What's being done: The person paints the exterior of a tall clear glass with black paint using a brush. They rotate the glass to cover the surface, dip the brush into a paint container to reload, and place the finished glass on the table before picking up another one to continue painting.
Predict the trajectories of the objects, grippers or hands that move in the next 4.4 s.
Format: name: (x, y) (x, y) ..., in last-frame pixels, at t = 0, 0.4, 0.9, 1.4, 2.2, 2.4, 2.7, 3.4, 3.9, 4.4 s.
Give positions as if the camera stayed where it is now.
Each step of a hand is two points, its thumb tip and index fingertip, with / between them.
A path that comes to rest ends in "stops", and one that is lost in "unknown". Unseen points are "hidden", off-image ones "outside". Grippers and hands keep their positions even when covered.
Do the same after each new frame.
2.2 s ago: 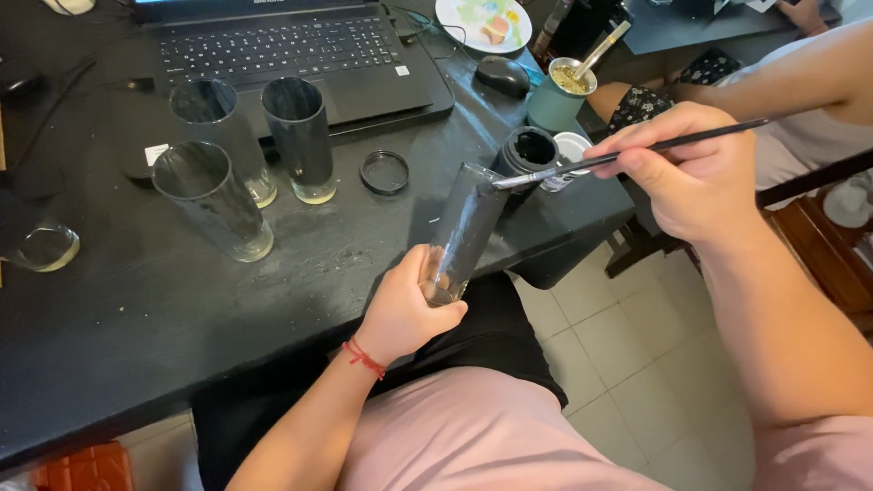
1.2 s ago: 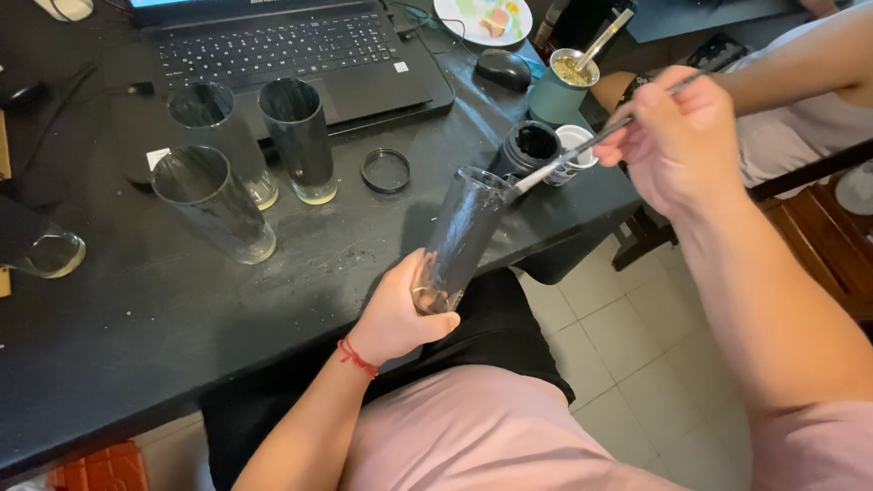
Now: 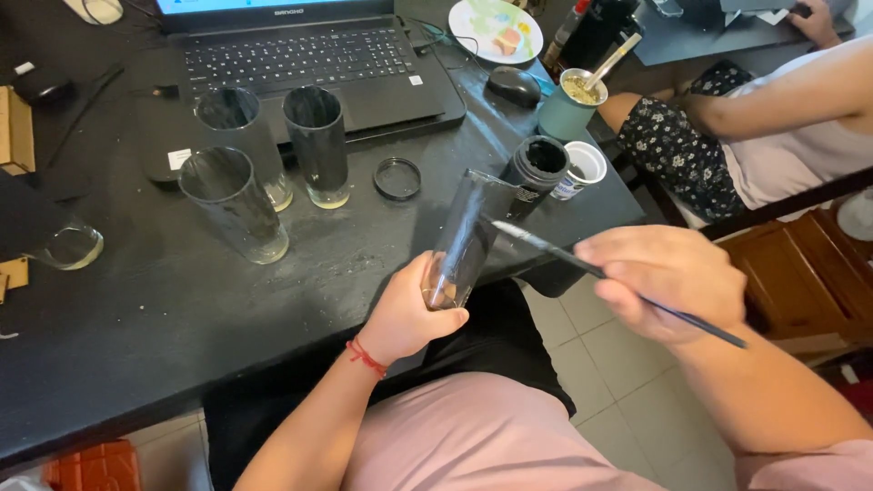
tall glass partly painted black: (468, 240) (473, 239) (479, 239) (483, 241) (481, 234) (478, 232) (474, 231) (464, 222) (451, 214) (452, 216)
black-handled paintbrush: (610, 278) (590, 269) (635, 229) (610, 262) (545, 336) (580, 309) (588, 303) (551, 320) (583, 314) (652, 308)
left hand: (461, 314)/(448, 290) (469, 308)/(450, 288) (475, 303)/(457, 275) (477, 302)/(457, 270) (478, 301)/(456, 269) (473, 298)/(454, 274) (473, 298)/(453, 275) (468, 294)/(451, 271) (456, 294)/(437, 270) (460, 292)/(440, 259)
right hand: (602, 277)/(611, 268) (586, 264)/(588, 268) (628, 213)/(622, 225) (599, 242)/(595, 250) (537, 335)/(544, 336) (561, 319)/(568, 320) (570, 306)/(572, 312) (547, 320)/(550, 318) (583, 325)/(584, 311) (687, 331)/(684, 313)

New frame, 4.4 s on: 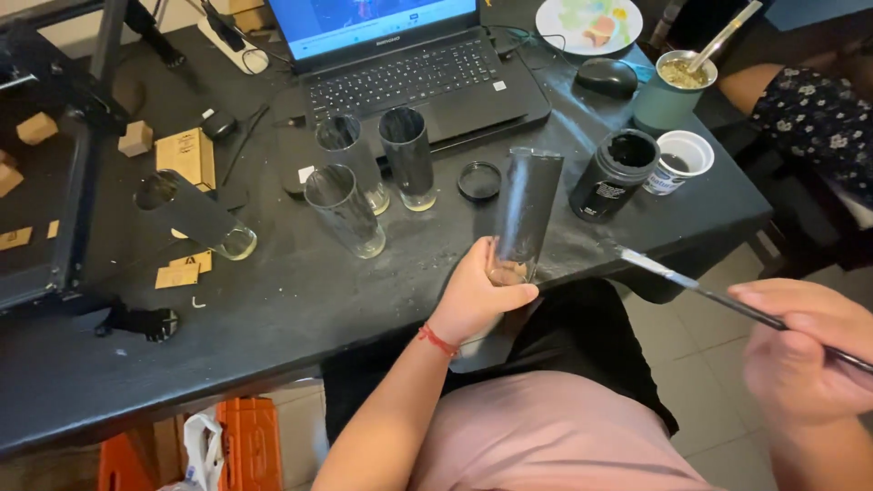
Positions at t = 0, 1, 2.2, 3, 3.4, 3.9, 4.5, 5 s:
tall glass partly painted black: (525, 215) (548, 214) (543, 207) (542, 219) (542, 222) (541, 226) (545, 237) (482, 209)
black-handled paintbrush: (750, 312) (728, 320) (727, 313) (722, 291) (746, 300) (762, 325) (761, 271) (760, 114)
left hand: (533, 288)/(515, 257) (543, 291)/(522, 272) (528, 290)/(500, 307) (517, 290)/(523, 307) (521, 294)/(505, 312) (517, 296)/(523, 308) (509, 304)/(547, 306) (494, 271)/(514, 280)
right hand: (794, 339)/(793, 319) (742, 335)/(749, 312) (711, 308)/(725, 301) (709, 290)/(704, 277) (701, 298)/(698, 289) (708, 310)/(716, 299) (724, 257)/(730, 263) (739, 105)/(748, 114)

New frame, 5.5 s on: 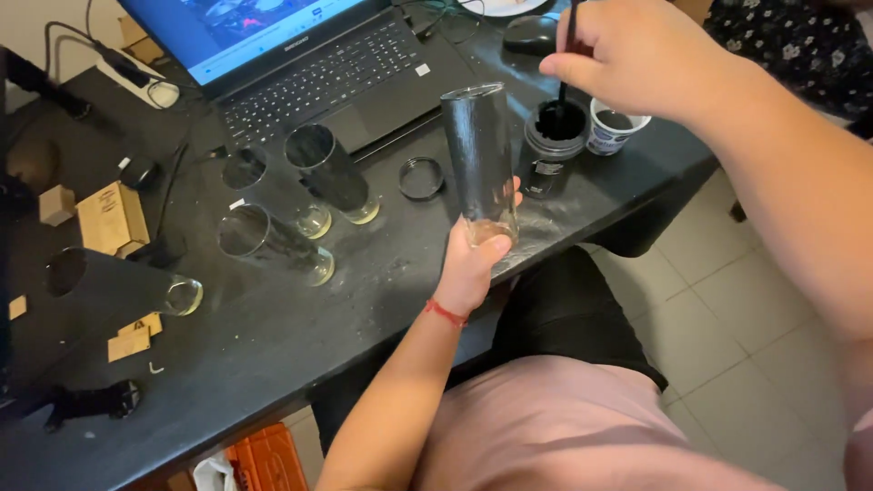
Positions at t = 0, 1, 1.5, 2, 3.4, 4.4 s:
tall glass partly painted black: (482, 164) (474, 183) (478, 150) (509, 148) (487, 196) (482, 207)
black-handled paintbrush: (569, 48) (765, 143) (666, 100) (578, 62) (620, 190) (698, 297)
left hand: (507, 239)/(504, 185) (519, 259)/(497, 218) (535, 225)/(513, 193) (535, 225)/(528, 196) (474, 269)/(530, 257) (452, 293)/(519, 289)
right hand: (546, 63)/(572, 73) (837, 143)/(790, 149) unknown

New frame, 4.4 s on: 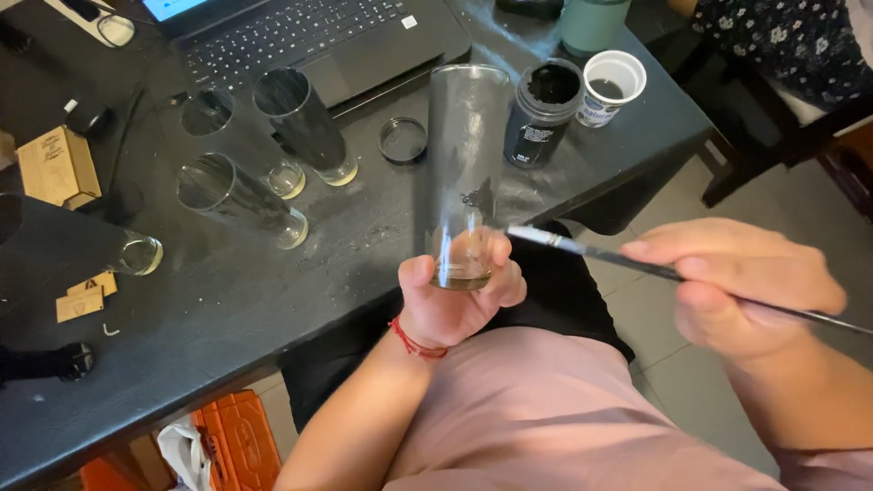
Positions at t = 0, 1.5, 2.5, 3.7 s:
tall glass partly painted black: (467, 175) (487, 196) (498, 205) (500, 217)
black-handled paintbrush: (682, 277) (701, 283) (772, 163) (716, 331)
left hand: (430, 265)/(500, 264) (439, 284)/(467, 287) (475, 296)/(513, 285) (472, 314)/(515, 296)
right hand: (688, 291)/(679, 262) (669, 281)/(650, 262) (747, 166)/(770, 140) (699, 336)/(689, 328)

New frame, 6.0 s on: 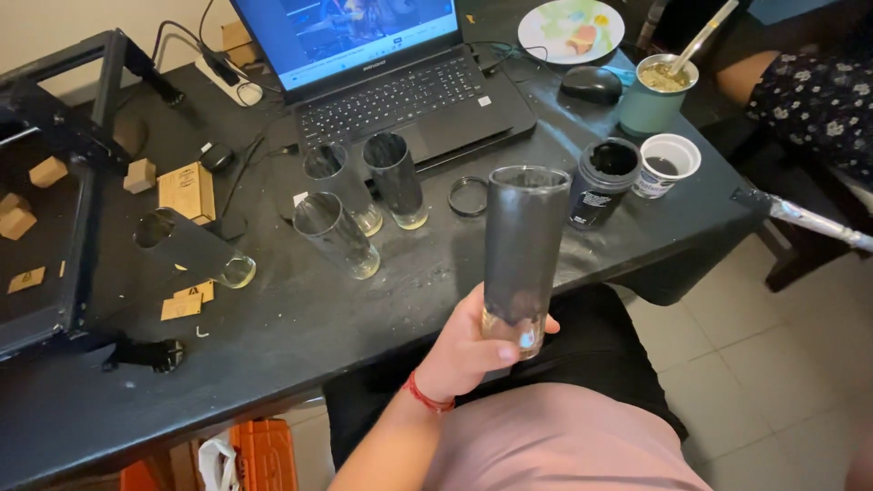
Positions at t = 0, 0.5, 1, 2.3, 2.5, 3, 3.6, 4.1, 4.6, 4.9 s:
tall glass partly painted black: (522, 261) (511, 266) (555, 283) (548, 188) (549, 191) (553, 189) (545, 186) (543, 208) (550, 237) (555, 241)
black-handled paintbrush: hidden hidden (851, 194) (655, 106) (658, 120) (693, 136) (721, 161) (746, 199) (625, 254) (669, 252)
left hand: (519, 354)/(528, 305) (517, 361)/(539, 329) (552, 367)/(532, 304) (598, 249)/(577, 190) (600, 251)/(578, 190) (604, 251)/(577, 197) (600, 250)/(580, 202) (572, 278)/(573, 280) (549, 325)/(581, 314) (552, 330)/(581, 324)

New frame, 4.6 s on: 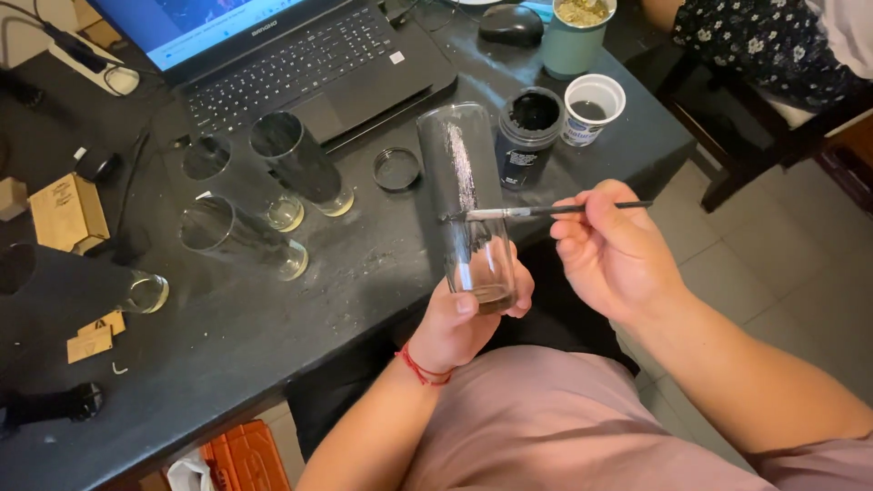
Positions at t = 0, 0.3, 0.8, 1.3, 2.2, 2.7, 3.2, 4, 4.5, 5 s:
tall glass partly painted black: (468, 206) (469, 212) (474, 223) (458, 227) (467, 235) (466, 231) (471, 222) (433, 227) (444, 228) (448, 238)
black-handled paintbrush: (552, 210) (593, 203) (650, 251) (679, 328) (677, 328) (677, 368) (670, 345) (694, 274) (673, 235) (696, 214)
left hand: (477, 303)/(512, 282) (474, 313)/(509, 296) (468, 327)/(497, 298) (455, 332)/(493, 308) (447, 339)/(474, 320) (439, 331)/(475, 297) (466, 332)/(462, 319) (384, 327)/(456, 319) (378, 322)/(459, 334) (386, 334)/(465, 340)
right hand: (602, 201)/(586, 202) (638, 205)/(640, 194) (649, 261)/(641, 240) (620, 322)/(602, 285) (621, 329)/(596, 289) (605, 353)/(582, 315) (611, 346)/(590, 316) (651, 271)/(638, 241) (650, 242)/(639, 225) (658, 209)/(648, 186)

